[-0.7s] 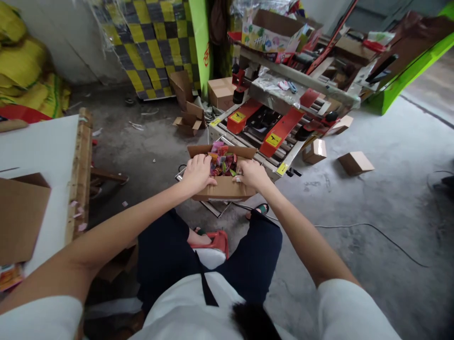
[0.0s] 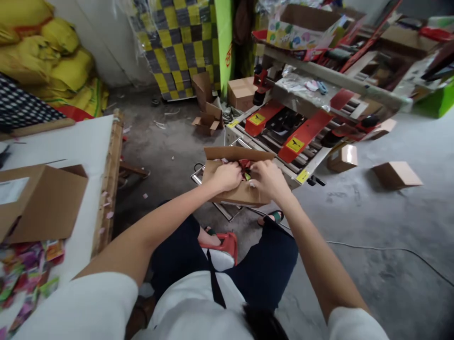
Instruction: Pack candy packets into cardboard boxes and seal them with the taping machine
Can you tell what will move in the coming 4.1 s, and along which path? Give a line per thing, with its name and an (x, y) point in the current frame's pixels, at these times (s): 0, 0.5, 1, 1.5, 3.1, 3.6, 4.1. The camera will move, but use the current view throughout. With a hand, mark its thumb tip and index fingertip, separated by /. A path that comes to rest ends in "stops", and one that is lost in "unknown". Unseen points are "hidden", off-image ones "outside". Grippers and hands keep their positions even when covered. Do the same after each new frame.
cardboard box of candy packets: (238, 177) (236, 185) (234, 182) (230, 189) (268, 136) (267, 129) (281, 122)
left hand: (240, 171)/(239, 172) (236, 179)/(239, 176) (230, 175)/(237, 158) (238, 213)/(235, 172) (276, 145)/(265, 123) (276, 142)/(268, 118) (290, 138)/(281, 125)
right hand: (247, 177)/(250, 166) (244, 180)/(246, 174) (242, 178)/(247, 174) (245, 181)/(249, 155) unknown

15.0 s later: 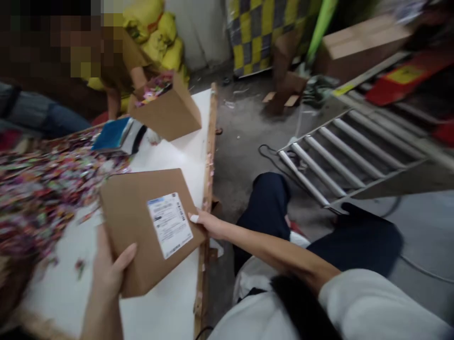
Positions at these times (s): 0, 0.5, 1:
cardboard box with white shipping label: (152, 229) (341, 161) (350, 149)
left hand: (134, 242)/(114, 213) (336, 166)/(312, 107) (365, 157)/(374, 117)
right hand: (185, 217)/(178, 213) (382, 191)/(362, 165) (331, 173)/(322, 175)

